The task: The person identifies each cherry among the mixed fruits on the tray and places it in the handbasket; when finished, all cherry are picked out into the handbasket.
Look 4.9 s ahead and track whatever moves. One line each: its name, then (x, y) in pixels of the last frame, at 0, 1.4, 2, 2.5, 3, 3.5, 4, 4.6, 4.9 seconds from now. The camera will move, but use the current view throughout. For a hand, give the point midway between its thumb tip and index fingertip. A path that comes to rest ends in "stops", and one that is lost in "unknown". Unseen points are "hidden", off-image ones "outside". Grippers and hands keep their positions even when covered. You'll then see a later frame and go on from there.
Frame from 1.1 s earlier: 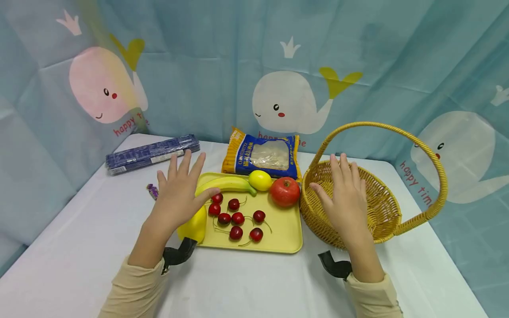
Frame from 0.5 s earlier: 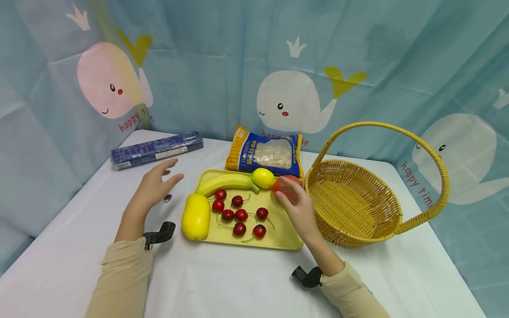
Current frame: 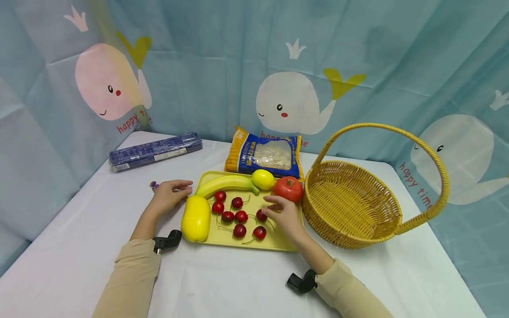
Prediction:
dark red cherry: (261, 216) (335, 191) (320, 192) stops
red cherry: (259, 233) (259, 233) (259, 233) (259, 233) (259, 233) (260, 231) (322, 193) (344, 199) (348, 207)
right hand: (259, 205) (329, 189) (335, 194) (304, 190) (254, 224) (251, 231) (314, 197) (340, 199) (341, 197)

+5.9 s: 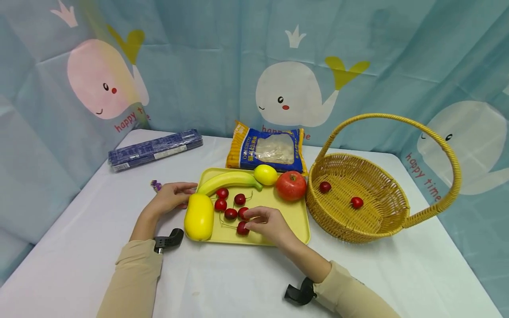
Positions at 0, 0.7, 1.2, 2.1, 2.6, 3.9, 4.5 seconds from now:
dark red cherry: (243, 228) (243, 228) (326, 189) (331, 208) hidden hidden hidden
red cherry: (243, 213) (243, 213) (243, 213) (243, 213) (243, 213) (243, 210) (255, 202)
right hand: (239, 221) (236, 227) (321, 189) (334, 195) (318, 180) (235, 209) (246, 203)

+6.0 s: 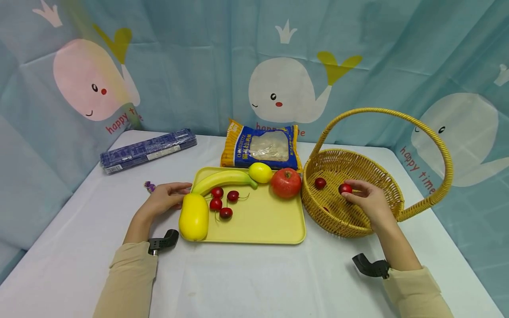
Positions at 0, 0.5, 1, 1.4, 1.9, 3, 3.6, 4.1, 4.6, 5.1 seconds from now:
red cherry: (345, 189) (338, 200) stops
dark red cherry: (226, 213) (226, 213) (226, 213) (226, 213) (223, 215) (323, 183) (334, 193) (325, 203) stops
right hand: (341, 187) (336, 183) (261, 188) (220, 208) (212, 217) (318, 182) (328, 194) (330, 188) (278, 178) (236, 188)

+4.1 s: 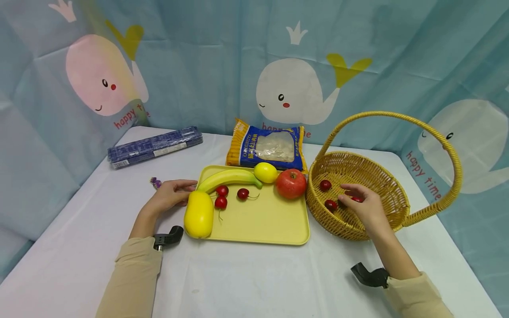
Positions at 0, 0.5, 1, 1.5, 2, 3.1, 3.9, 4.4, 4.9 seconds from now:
dark red cherry: (243, 193) (243, 193) (243, 193) (242, 195) (247, 194) (352, 197) (345, 216) stops
right hand: (335, 191) (284, 178) (242, 187) (232, 197) (238, 195) (344, 196) (334, 186) (278, 178) (225, 188)

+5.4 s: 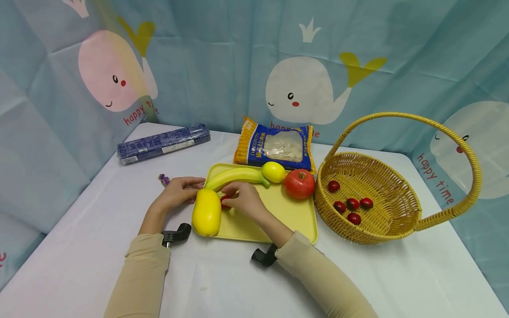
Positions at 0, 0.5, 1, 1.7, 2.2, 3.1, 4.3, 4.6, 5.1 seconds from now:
bright red cherry: (226, 202) (227, 204) (253, 193) (356, 187) (360, 197) (344, 195) stops
right hand: (216, 198) (218, 204) (245, 192) (352, 185) (355, 194) (336, 177) (222, 188) (219, 190) (229, 190)

